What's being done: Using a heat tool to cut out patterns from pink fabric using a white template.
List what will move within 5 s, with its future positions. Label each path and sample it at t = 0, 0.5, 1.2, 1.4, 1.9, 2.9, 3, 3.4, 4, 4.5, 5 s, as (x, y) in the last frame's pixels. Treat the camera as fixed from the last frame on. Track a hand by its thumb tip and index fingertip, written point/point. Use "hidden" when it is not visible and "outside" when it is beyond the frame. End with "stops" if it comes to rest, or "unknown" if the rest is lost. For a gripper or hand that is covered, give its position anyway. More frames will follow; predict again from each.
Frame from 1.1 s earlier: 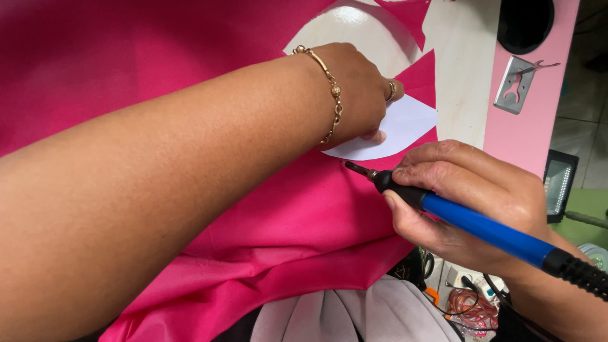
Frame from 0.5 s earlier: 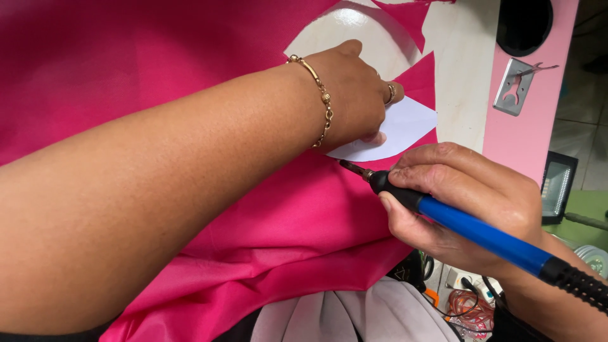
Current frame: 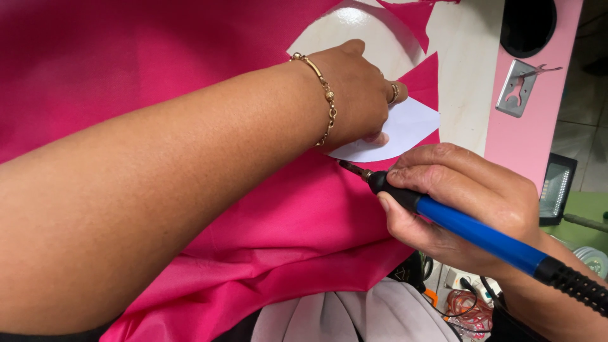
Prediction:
blue and black soldering iron: (460, 221) (464, 224) (477, 226) (480, 226) (492, 227) (514, 225) (517, 224) (518, 226) (528, 226) (535, 223) (539, 222)
left hand: (378, 139)/(356, 130) (381, 138)/(357, 127) (382, 137)/(365, 118) (373, 138)/(362, 129) (373, 139)/(348, 130) (331, 137)/(358, 148) (328, 137)/(360, 146) (347, 144)/(348, 143) (371, 146)/(357, 116) (372, 146)/(358, 113) (361, 139)/(355, 140)
right hand: (377, 193)/(393, 182) (380, 193)/(396, 183) (393, 196)/(409, 186) (395, 196)/(411, 186) (404, 199)/(422, 188) (421, 192)/(443, 187) (423, 192)/(444, 186) (426, 193)/(447, 186) (442, 198)/(456, 184) (447, 193)/(463, 182) (452, 192)/(467, 182)

